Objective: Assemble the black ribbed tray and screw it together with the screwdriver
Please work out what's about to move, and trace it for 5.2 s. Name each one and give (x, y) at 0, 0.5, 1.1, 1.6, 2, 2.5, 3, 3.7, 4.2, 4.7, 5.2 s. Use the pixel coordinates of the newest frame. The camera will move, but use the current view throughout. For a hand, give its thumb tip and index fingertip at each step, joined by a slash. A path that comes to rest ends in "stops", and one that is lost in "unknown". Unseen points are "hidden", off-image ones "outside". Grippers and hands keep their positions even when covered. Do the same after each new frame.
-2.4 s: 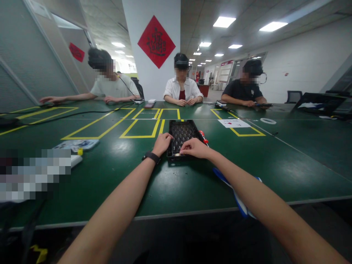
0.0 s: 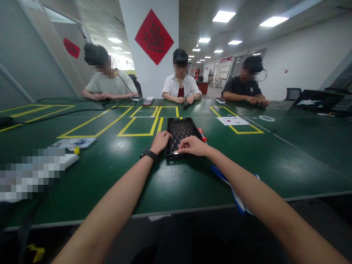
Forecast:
right hand: (179, 152)/(180, 151) (180, 152)/(180, 151) (179, 152)/(179, 150) (179, 152)/(179, 151) (179, 152)/(178, 151) (179, 152)/(178, 151) (180, 152)/(179, 152) (180, 152)/(179, 152) (180, 152)/(179, 152) (184, 140)/(180, 137) (186, 143)/(180, 141)

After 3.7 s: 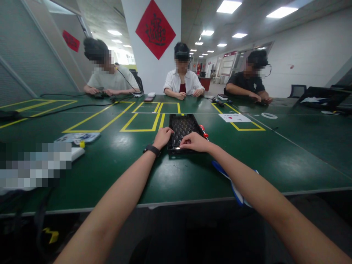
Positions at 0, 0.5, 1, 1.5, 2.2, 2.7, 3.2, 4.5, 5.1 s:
right hand: (182, 148)/(181, 147) (182, 148)/(181, 147) (186, 136)/(182, 134) (188, 139)/(182, 137) (187, 139)/(182, 136) (186, 137)/(182, 135) (186, 138)/(182, 135) (194, 134)/(189, 129) (194, 134)/(189, 128)

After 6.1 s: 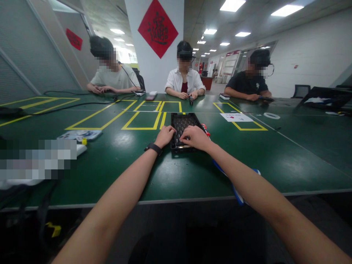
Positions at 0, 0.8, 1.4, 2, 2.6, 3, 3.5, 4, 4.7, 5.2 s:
red and black screwdriver: (207, 131) (207, 131) (207, 131) (207, 131) (207, 131) (207, 131) (207, 131) (209, 129) (206, 118) (199, 118)
left hand: (172, 131)/(176, 133) (172, 131)/(176, 133) (172, 131)/(176, 133) (172, 131)/(176, 133) (173, 131)/(176, 133) (172, 131)/(176, 133) (172, 131)/(176, 132) (174, 138)/(178, 133) (181, 132)/(183, 134) (186, 137)/(185, 138)
right hand: (182, 141)/(182, 141) (180, 145)/(180, 145) (181, 147)/(180, 147) (186, 147)/(186, 146) (185, 147)/(185, 147) (185, 146)/(186, 146) (185, 147)/(186, 146) (204, 128)/(208, 131) (209, 110)/(202, 117) (196, 118)/(192, 119)

